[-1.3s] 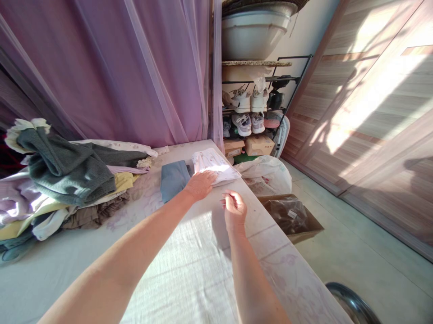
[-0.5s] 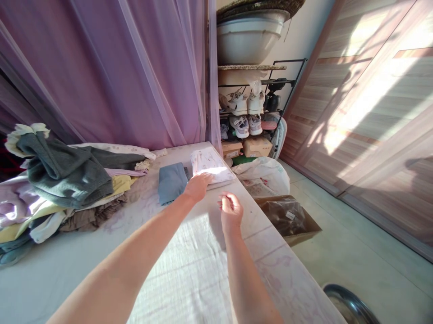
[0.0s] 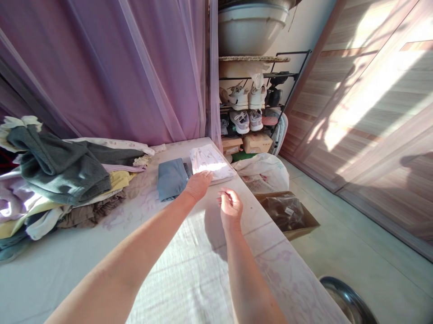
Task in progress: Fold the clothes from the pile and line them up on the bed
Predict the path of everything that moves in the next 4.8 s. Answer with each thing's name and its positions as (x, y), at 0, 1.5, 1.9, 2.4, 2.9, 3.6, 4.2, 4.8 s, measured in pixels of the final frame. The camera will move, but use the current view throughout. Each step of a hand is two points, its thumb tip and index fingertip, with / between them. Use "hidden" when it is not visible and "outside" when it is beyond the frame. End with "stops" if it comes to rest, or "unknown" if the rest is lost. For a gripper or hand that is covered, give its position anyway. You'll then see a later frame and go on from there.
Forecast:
dark gray pants with white lace cuffs: (62, 169) (62, 169) (62, 169) (62, 169) (62, 169) (62, 169) (61, 168) (85, 250)
left hand: (205, 180)/(213, 175) (167, 264)/(170, 240) (133, 305)/(140, 273) outside/(115, 310) (96, 301)/(109, 299) (91, 291)/(107, 281) (76, 208)/(75, 190) outside/(11, 313)
right hand: (223, 193)/(221, 190) (213, 205)/(211, 204) (208, 238)/(205, 237) (209, 266)/(207, 256) (172, 253)/(175, 245) (168, 253)/(173, 247) (168, 252)/(169, 246) (175, 248)/(180, 237)

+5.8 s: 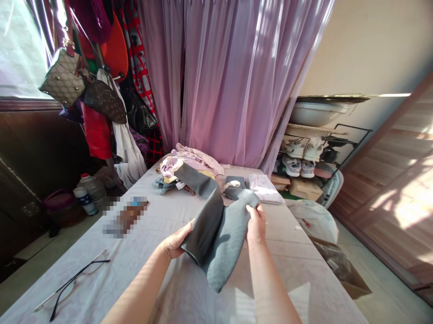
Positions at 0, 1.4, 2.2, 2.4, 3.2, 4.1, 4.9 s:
dark gray pants with white lace cuffs: (220, 227) (207, 240) (211, 216) (211, 217) (212, 223) stops
smartphone: (127, 216) (127, 216) (127, 216) (127, 216) (131, 212) hidden (155, 216)
left hand: (196, 227)/(207, 224) (176, 241)/(180, 225) (176, 206)/(170, 198) (177, 211)/(172, 201) (144, 213)/(135, 209) unknown

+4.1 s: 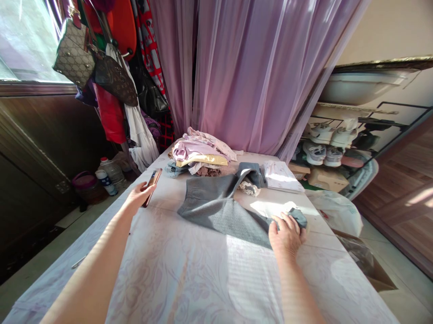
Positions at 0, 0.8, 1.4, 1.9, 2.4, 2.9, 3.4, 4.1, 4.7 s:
dark gray pants with white lace cuffs: (223, 207) (223, 207) (224, 205) (222, 204) (223, 205) (223, 206) (223, 207) (225, 205) (217, 220)
smartphone: hidden (168, 197) (167, 198) (160, 190) (147, 195) (147, 196) stops
right hand: (275, 222)/(272, 219) (275, 222)/(273, 219) (276, 222)/(272, 220) (275, 223)/(272, 220) (275, 222)/(272, 219) (261, 197)/(265, 193) (262, 179)/(261, 178) (288, 218)/(293, 213) (296, 226)/(299, 231)

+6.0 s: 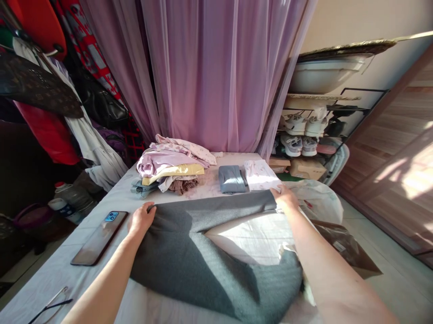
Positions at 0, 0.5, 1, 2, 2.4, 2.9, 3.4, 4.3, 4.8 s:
dark gray pants with white lace cuffs: (193, 238) (196, 241) (196, 241) (199, 257) (199, 257) hidden hidden (206, 251) (206, 253)
left hand: (154, 207)/(154, 204) (156, 207)/(153, 204) (156, 207)/(149, 202) (196, 235)/(204, 227) (199, 240)/(208, 228) (197, 242)/(209, 232) (196, 241)/(208, 233) (198, 243)/(208, 231) (200, 241)/(208, 231)
right hand: (271, 187)/(275, 186) (273, 194)/(276, 190) (246, 216)/(242, 219) (206, 239)/(202, 240) (216, 234)/(212, 228) unknown

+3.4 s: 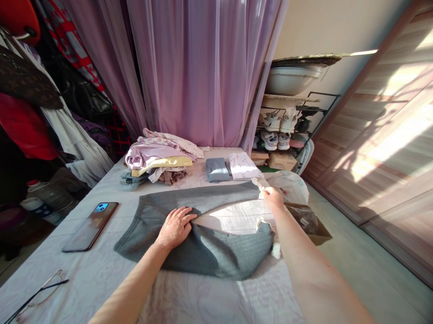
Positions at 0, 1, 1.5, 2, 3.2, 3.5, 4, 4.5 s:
dark gray pants with white lace cuffs: hidden (196, 230) (195, 232) (198, 230) (201, 230) (200, 230) (197, 214) (197, 214)
left hand: (186, 223)/(197, 216) (187, 225)/(197, 215) (189, 223)/(197, 215) (192, 219)/(196, 212) (197, 220)/(196, 221) (196, 219)/(197, 219) (209, 244)/(213, 232) (209, 253)/(212, 225)

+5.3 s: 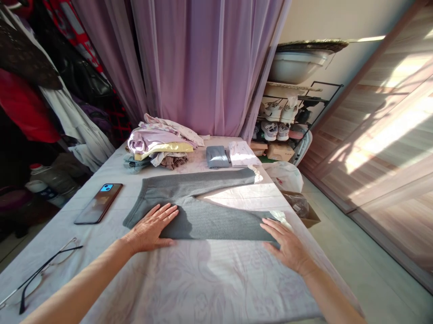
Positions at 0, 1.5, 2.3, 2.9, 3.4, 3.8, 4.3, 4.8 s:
dark gray pants with white lace cuffs: (191, 204) (201, 199) (194, 188) (196, 188) (205, 193) (205, 197) stops
left hand: (172, 242)/(179, 211) (141, 191)/(139, 197) (150, 181)/(146, 186) (147, 181)/(147, 183) (139, 202)/(145, 200) (140, 214)/(148, 210) (189, 215)/(195, 205) (203, 196)/(202, 187)
right hand: (264, 240)/(259, 225) (272, 188)/(269, 188) (241, 171)/(242, 166) (248, 167)/(248, 169) (273, 194)/(269, 195) (274, 205)/(269, 206) (246, 208)/(240, 207) (232, 196)/(227, 192)

